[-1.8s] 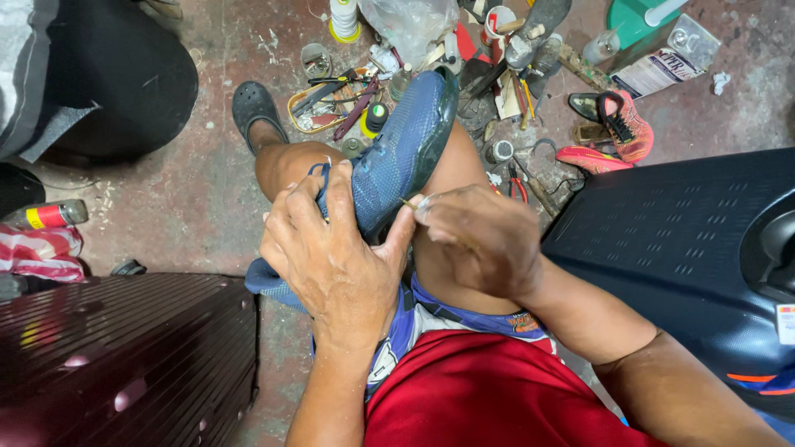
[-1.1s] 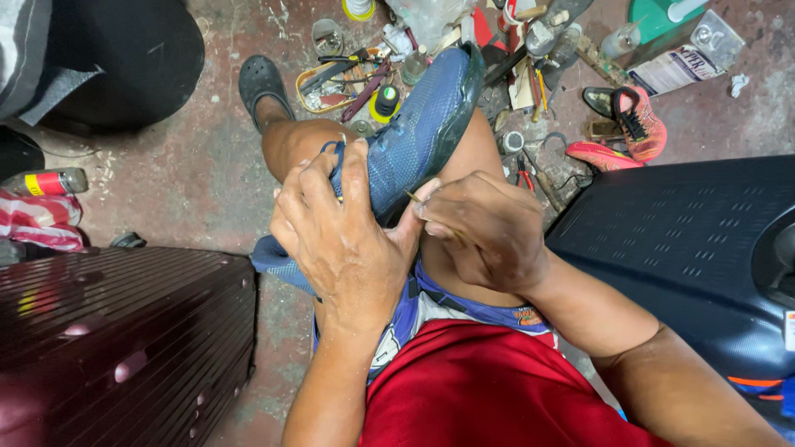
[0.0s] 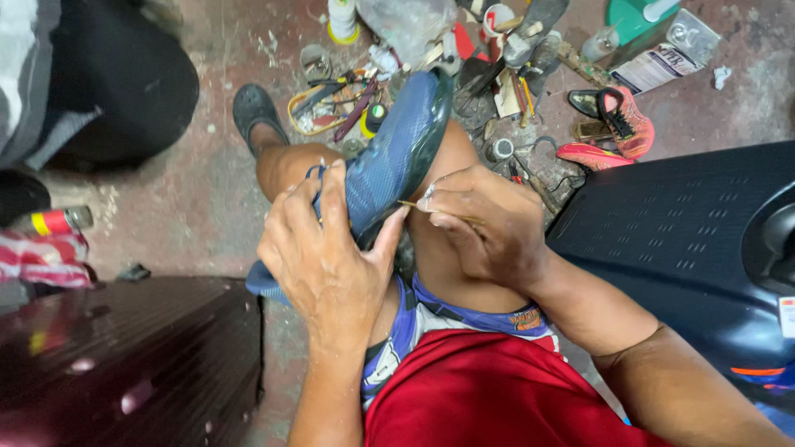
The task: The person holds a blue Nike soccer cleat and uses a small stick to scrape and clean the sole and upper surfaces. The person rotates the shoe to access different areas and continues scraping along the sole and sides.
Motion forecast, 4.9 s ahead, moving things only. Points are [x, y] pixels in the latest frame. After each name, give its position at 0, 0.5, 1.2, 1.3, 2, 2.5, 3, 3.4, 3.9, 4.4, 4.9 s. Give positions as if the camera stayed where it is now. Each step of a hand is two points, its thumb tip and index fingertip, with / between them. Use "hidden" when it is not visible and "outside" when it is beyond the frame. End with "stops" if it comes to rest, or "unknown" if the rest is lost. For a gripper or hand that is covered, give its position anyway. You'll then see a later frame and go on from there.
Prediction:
blue Nike shoe with black sole: [379, 174] [382, 181] [394, 210] [394, 219] [406, 266] [380, 228] [353, 217] [350, 226] [353, 223] [356, 222] [356, 241]
thin wooden stick: [442, 212] [455, 187] [492, 138] [492, 141] [532, 226] [539, 200] hidden hidden hidden hidden hidden
left hand: [400, 211]/[334, 162] [404, 215]/[340, 172] [421, 257]/[373, 230] [431, 275]/[390, 252] [356, 345]/[275, 284] [299, 274]/[243, 216] [286, 285]/[197, 267] [331, 281]/[293, 246] [322, 293]/[300, 277] [307, 281]/[219, 156] [302, 285]/[247, 215]
right hand: [432, 214]/[430, 205] [449, 187]/[448, 177] [492, 154]/[478, 180] [490, 156]/[478, 178] [495, 259]/[520, 232] [486, 224]/[498, 179] [465, 213]/[479, 176] [461, 214]/[464, 180] [469, 226]/[474, 195] [464, 221]/[472, 190] [470, 212]/[469, 183]

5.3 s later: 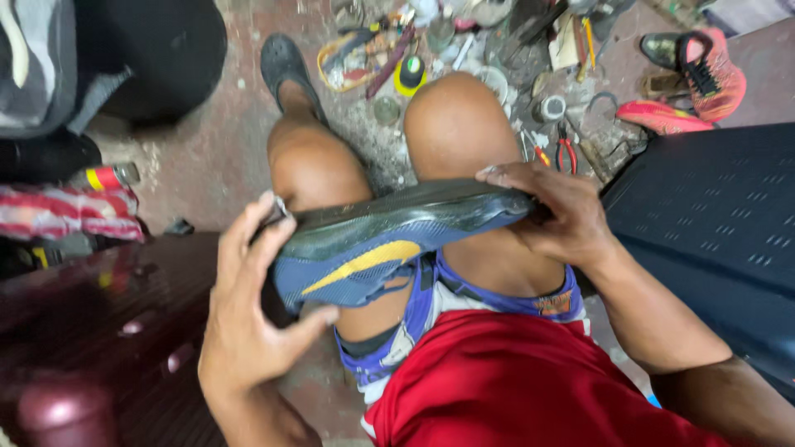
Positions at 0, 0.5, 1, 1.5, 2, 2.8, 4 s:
blue Nike shoe with black sole: [385, 238] [394, 221] [396, 220] [403, 221] [397, 228] [405, 225] [409, 227]
thin wooden stick: hidden hidden [535, 193] [552, 213] [480, 206] [468, 224] [470, 234]
left hand: [329, 313]/[286, 224] [421, 254]/[384, 192] [421, 251]/[382, 196] [422, 252]/[402, 190] [424, 251]/[400, 192] [427, 250]/[407, 190] [427, 252]/[407, 193]
right hand: [506, 210]/[495, 171] [492, 207]/[482, 170] [509, 226]/[515, 162] [581, 169]/[541, 205] [459, 216]/[470, 197] [465, 237]/[473, 215] [472, 248]/[487, 234]

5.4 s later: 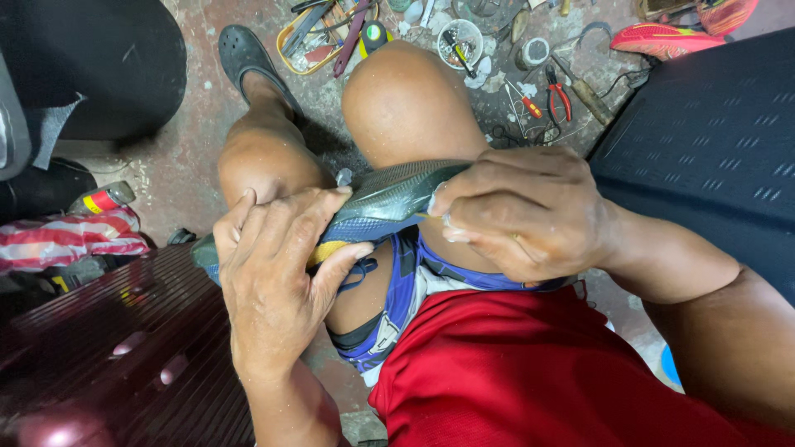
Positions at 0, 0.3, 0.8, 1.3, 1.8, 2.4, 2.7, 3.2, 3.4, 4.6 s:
blue Nike shoe with black sole: [354, 217] [357, 216] [340, 224] [324, 234] [311, 244] [311, 240] [338, 231] [296, 250] [293, 259] [372, 211]
thin wooden stick: [478, 231] [477, 204] [427, 222] [381, 217] [368, 206] [352, 191] [362, 200] [381, 208] [403, 231] [441, 231]
left hand: [373, 249]/[339, 193] [373, 249]/[336, 197] [377, 252]/[333, 197] [362, 262]/[303, 205] [340, 269]/[268, 224] [312, 278]/[187, 256] [298, 320]/[306, 292] [285, 273]/[286, 248] [289, 281]/[288, 257] [326, 198]/[366, 198]
right hand: [449, 225]/[454, 218] [464, 204]/[471, 193] [414, 230]/[417, 212] [379, 228]/[374, 211] [339, 230]/[327, 214] [337, 197]/[341, 189] [361, 210]/[364, 202] [384, 191]/[379, 204] [409, 212]/[396, 222] [432, 235]/[434, 219]

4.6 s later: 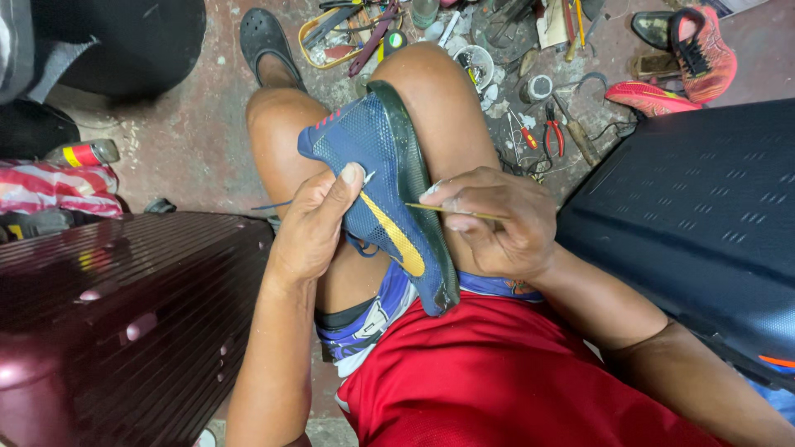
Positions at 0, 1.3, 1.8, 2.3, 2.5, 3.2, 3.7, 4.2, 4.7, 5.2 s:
blue Nike shoe with black sole: [388, 192] [379, 191] [375, 187] [373, 191] [372, 190] [368, 189] [368, 187] [372, 193] [382, 192] [375, 200]
thin wooden stick: [457, 211] [468, 209] [469, 202] [446, 242] [444, 245] [459, 282] [450, 268] [424, 229] [461, 183] [435, 206]
left hand: [348, 170]/[382, 181] [342, 173]/[377, 186] [383, 196]/[384, 196] [387, 190]/[385, 189] [386, 189]/[384, 189] [381, 186]/[380, 186] [382, 185]/[380, 184] [381, 188]/[379, 187] [351, 187]/[376, 172] [343, 183]/[366, 168]
right hand: [449, 213]/[452, 200] [483, 217]/[445, 212] [485, 204]/[460, 198] [423, 245]/[429, 229] [423, 248]/[428, 234] [444, 276]/[446, 272] [440, 267]/[440, 258] [410, 232]/[413, 217] [468, 182]/[450, 182] [451, 207]/[428, 201]

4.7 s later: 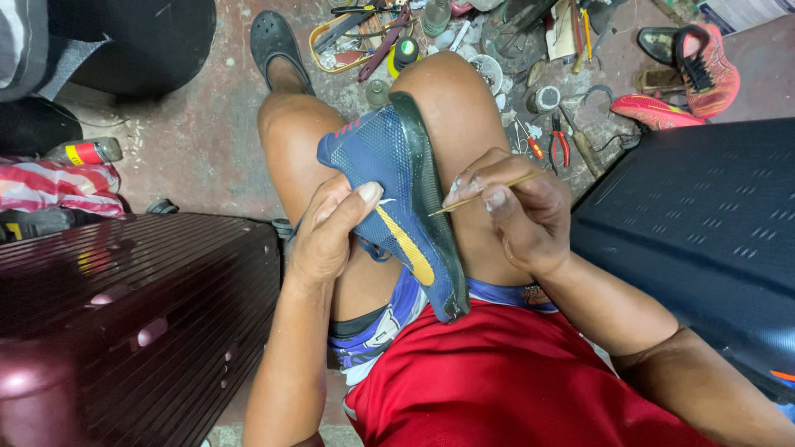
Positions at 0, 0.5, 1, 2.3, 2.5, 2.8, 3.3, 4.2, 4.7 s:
blue Nike shoe with black sole: [400, 199] [392, 206] [390, 202] [434, 264] [439, 268] [449, 277] [447, 271] [416, 226] [412, 214]
thin wooden stick: [484, 194] [459, 216] [465, 202] [522, 124] [538, 123] [545, 140] [530, 149] [532, 198] [483, 222]
left hand: [371, 192]/[395, 179] [361, 188]/[384, 173] [354, 185]/[376, 171] [396, 232]/[418, 241] [400, 236]/[419, 241] [425, 249]/[437, 265] [437, 247]/[406, 276] [426, 212]/[422, 196] [396, 178]/[415, 176]
right hand: [491, 193]/[473, 193] [475, 218]/[451, 210] [492, 200]/[456, 190] [563, 102]/[517, 112] [569, 114]/[520, 121] [578, 126]/[522, 131] [563, 131]/[506, 142] [555, 201]/[501, 198] [518, 244]/[472, 219]

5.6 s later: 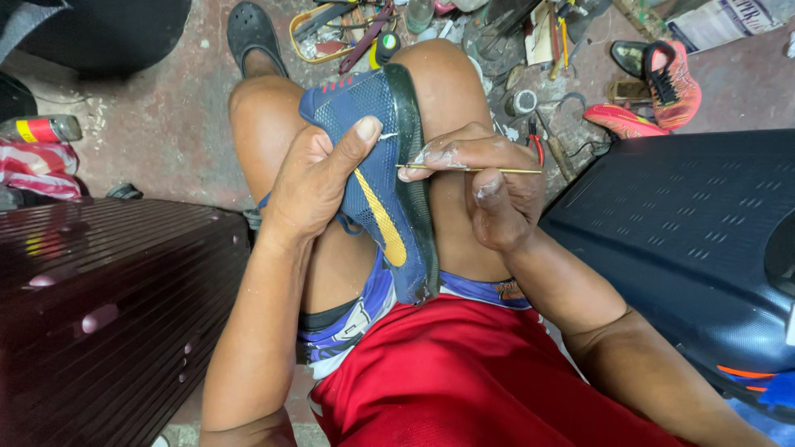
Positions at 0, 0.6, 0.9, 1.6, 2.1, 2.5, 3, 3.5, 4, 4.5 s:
blue Nike shoe with black sole: [383, 176] [381, 179] [379, 175] [381, 184] [379, 188] [378, 183] [380, 184] [385, 190] stops
thin wooden stick: [470, 169] [469, 162] [469, 154] [473, 161] [457, 195] [443, 212] [439, 208] [464, 169] [465, 188] [469, 173]
left hand: [368, 126]/[389, 127] [389, 157]/[389, 140] [383, 145]/[389, 130] [392, 171]/[388, 159] [392, 169]/[388, 157] [393, 166]/[389, 152] [396, 167]/[390, 157] [387, 178]/[390, 157] [403, 202]/[393, 170] [362, 179]/[382, 142]
right hand: [491, 182]/[447, 156] [486, 172]/[435, 152] [489, 167]/[438, 149] [499, 171]/[450, 157] [434, 204]/[432, 188] [412, 215]/[417, 204] [402, 210]/[410, 197] [454, 171]/[435, 168] [448, 189]/[439, 177] [458, 177]/[436, 170]

